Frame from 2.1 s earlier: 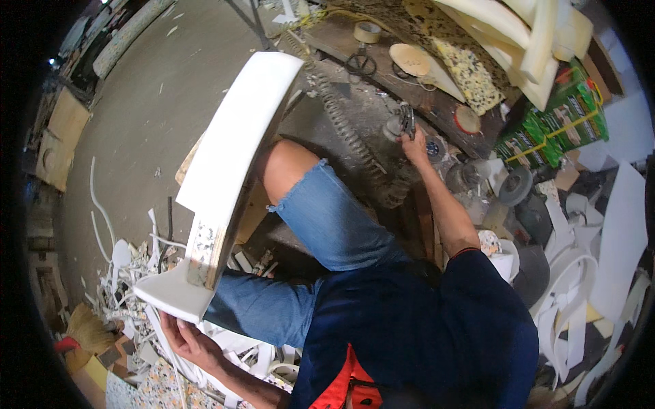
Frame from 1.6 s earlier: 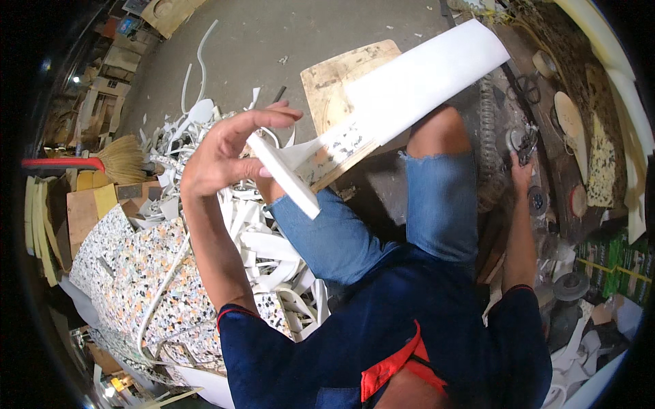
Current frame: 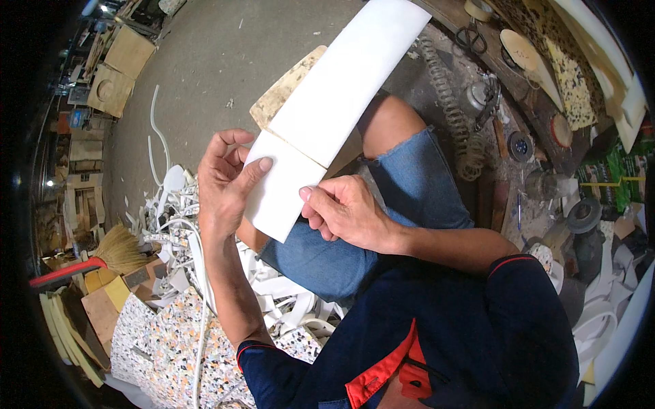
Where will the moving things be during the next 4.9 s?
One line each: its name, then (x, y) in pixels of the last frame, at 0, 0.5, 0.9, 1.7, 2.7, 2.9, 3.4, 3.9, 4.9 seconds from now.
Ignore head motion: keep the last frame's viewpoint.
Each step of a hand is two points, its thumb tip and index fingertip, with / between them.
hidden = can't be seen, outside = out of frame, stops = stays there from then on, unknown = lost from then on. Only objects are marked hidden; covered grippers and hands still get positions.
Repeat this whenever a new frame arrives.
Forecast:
white foam-covered seat panel: (330, 112) (329, 113) (329, 112) (337, 109) (354, 107) (353, 102) (342, 101) (340, 105) (338, 95)
left hand: (270, 159)/(252, 138) (272, 159)/(253, 140) (272, 157)/(253, 139) (279, 148)/(260, 138) (286, 236)/(237, 220) (334, 216)/(253, 210) (357, 198)/(280, 177) (359, 183)/(299, 153) (304, 190)/(270, 156)
right hand: (302, 190)/(309, 219) (302, 190)/(308, 217) (305, 187)/(310, 214) (316, 182)/(322, 200) (353, 209)/(306, 152) (355, 194)/(306, 118) (338, 200)/(309, 122) (340, 179)/(302, 131) (348, 199)/(301, 140)

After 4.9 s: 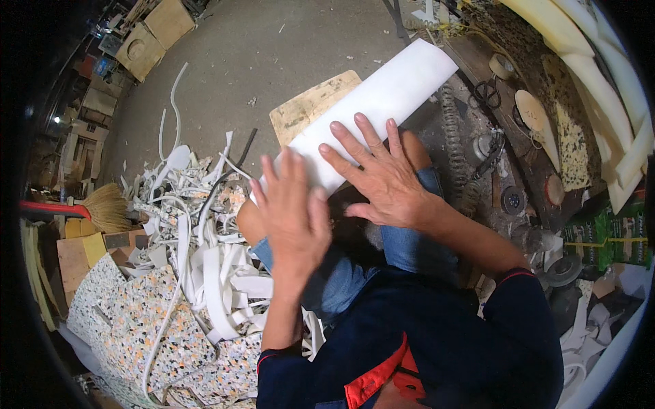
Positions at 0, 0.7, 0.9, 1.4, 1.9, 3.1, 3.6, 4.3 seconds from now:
white foam-covered seat panel: (356, 121) (357, 134) (357, 132) (345, 128) (350, 129) (325, 128) stops
left hand: (317, 192)/(295, 154) (318, 123)/(312, 137) (319, 125)/(310, 138) (316, 126)/(305, 136) (281, 128)/(270, 118) (235, 242)/(219, 223) (254, 226)/(320, 184) (396, 234)/(550, 262)
right hand: (350, 212)/(326, 148) (337, 214)/(316, 154) (338, 214)/(317, 152) (326, 220)/(323, 140) (419, 48)/(441, 36) (452, 52)/(452, 55) (505, 235)/(510, 234) (466, 308)/(468, 309)

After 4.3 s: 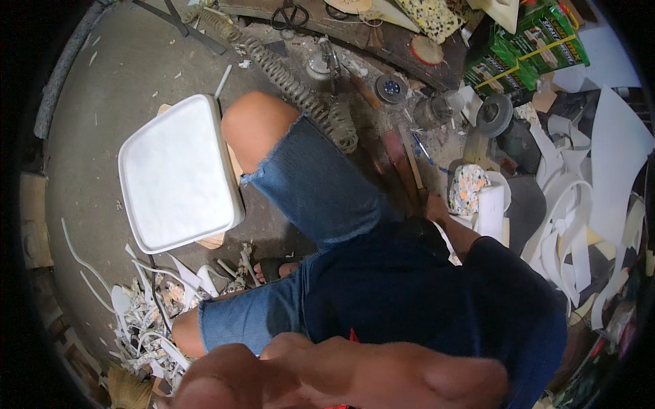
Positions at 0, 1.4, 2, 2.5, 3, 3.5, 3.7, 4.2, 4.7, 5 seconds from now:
white foam-covered seat panel: (179, 174) (179, 174) (179, 174) (179, 174) (179, 174) (193, 186) (198, 191) (201, 194) stops
long knife with wooden handle: hidden (466, 105) (465, 101) (405, 7) (205, 175) (288, 209) (292, 210) (271, 205) (275, 203) (291, 204)
left hand: (172, 394)/outside (175, 366)/(152, 319) (160, 369)/(147, 346) (158, 395)/(145, 378) (186, 261)/(181, 260) (249, 217)/(237, 211) (248, 215)/(240, 212) stops
right hand: (428, 208)/(430, 206) (471, 111)/(466, 102) (481, 122)/(472, 126) (444, 77)/(417, 65) (239, 192)/(240, 187) (314, 229)/(313, 219) (317, 229)/(315, 219) (297, 219)/(294, 209) (300, 214)/(296, 203) (312, 216)/(308, 202)

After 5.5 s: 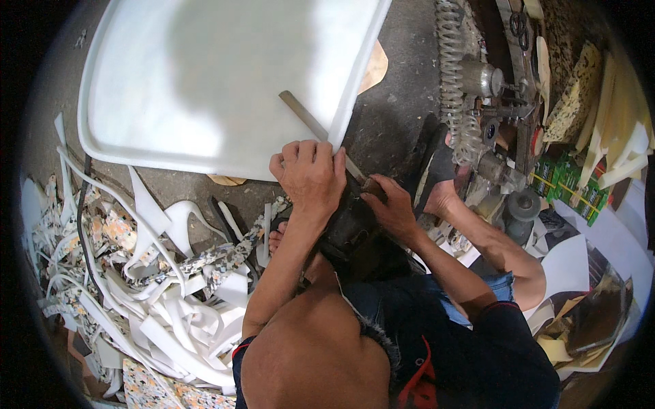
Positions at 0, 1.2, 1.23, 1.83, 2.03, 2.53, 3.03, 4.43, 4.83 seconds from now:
white foam-covered seat panel: (227, 74) (230, 65) (231, 64) (228, 58) (229, 49) (230, 42) stops
long knife with wooden handle: (346, 160) (350, 145) (351, 144) (357, 113) (359, 88) (370, 69) (384, 51) hidden outside
left hand: (339, 153)/(328, 151) (343, 159)/(333, 158) (343, 159)/(334, 157) (345, 155)/(336, 155) (344, 156)/(335, 154) (346, 155)/(338, 154) (347, 154)/(339, 154) (286, 151)/(276, 150) (130, 178)/(138, 171)
right hand: (367, 197)/(373, 178) (356, 192)/(367, 181) (357, 194)/(367, 183) (359, 160)/(372, 153) (361, 138)/(373, 134) (371, 114)/(383, 111) (390, 96)/(404, 93) (454, 82)/(462, 78) outside

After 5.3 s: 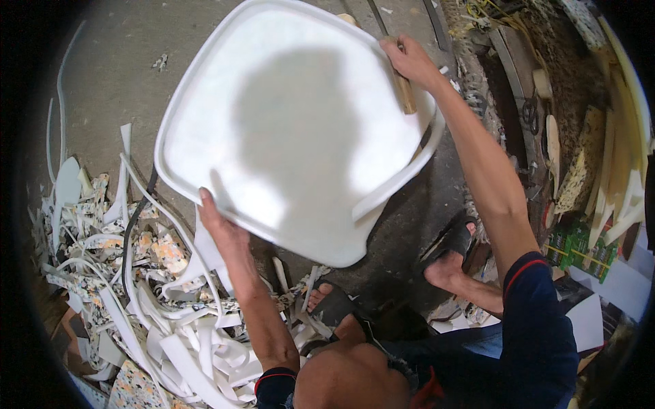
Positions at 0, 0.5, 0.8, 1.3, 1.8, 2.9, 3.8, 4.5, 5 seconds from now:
white foam-covered seat panel: (292, 128) (299, 145) (291, 143) (299, 150) (291, 144) (286, 130) (286, 118) (286, 119) (291, 118)
long knife with wooden handle: (387, 36) (465, 133) (429, 233) (398, 258) (391, 236) (397, 171) (399, 98) (405, 92) (423, 90)
left hand: (201, 188)/(206, 176) (272, 151)/(228, 96) (349, 239)/(343, 227) (375, 247)/(372, 237) (387, 265)/(383, 259) (389, 266)/(384, 261) (388, 263)/(384, 260) (389, 263)/(386, 257) (207, 176)/(179, 164)
right hand: (380, 44)/(392, 47) (457, 152)/(453, 153) (430, 279)/(438, 268) (414, 291)/(421, 278) (397, 276)/(405, 265) (402, 207)/(410, 201) (401, 124)/(411, 121) (413, 118)/(423, 115) (419, 111)/(420, 117)

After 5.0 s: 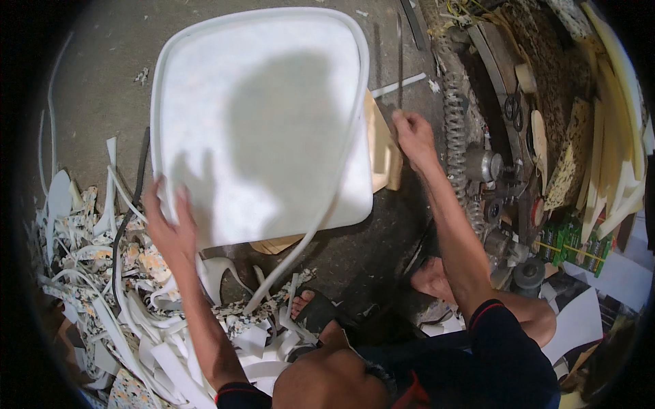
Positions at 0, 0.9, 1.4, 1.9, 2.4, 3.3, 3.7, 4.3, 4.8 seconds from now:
white foam-covered seat panel: (262, 128) (267, 134) (244, 139) (240, 150) (239, 150) (241, 145) (241, 147) (240, 138) (239, 137)
long knife with wooden handle: (399, 92) (398, 170) (407, 224) (379, 250) (364, 220) (373, 197) (371, 161) (363, 125) (360, 104)
left hand: (183, 188)/(158, 178) (166, 20)/(148, 14) (373, 268)/(342, 238) (359, 259)/(353, 238) (361, 264)/(360, 242) (364, 265)/(366, 245) (368, 264)/(371, 244) stops
right hand: (395, 113)/(397, 119) (391, 206)/(377, 201) (411, 274)/(419, 264) (398, 287)/(406, 274) (374, 259)/(382, 248) (380, 237)/(388, 229) (381, 200)/(388, 192) (376, 163)/(387, 158) (372, 135)/(383, 130)

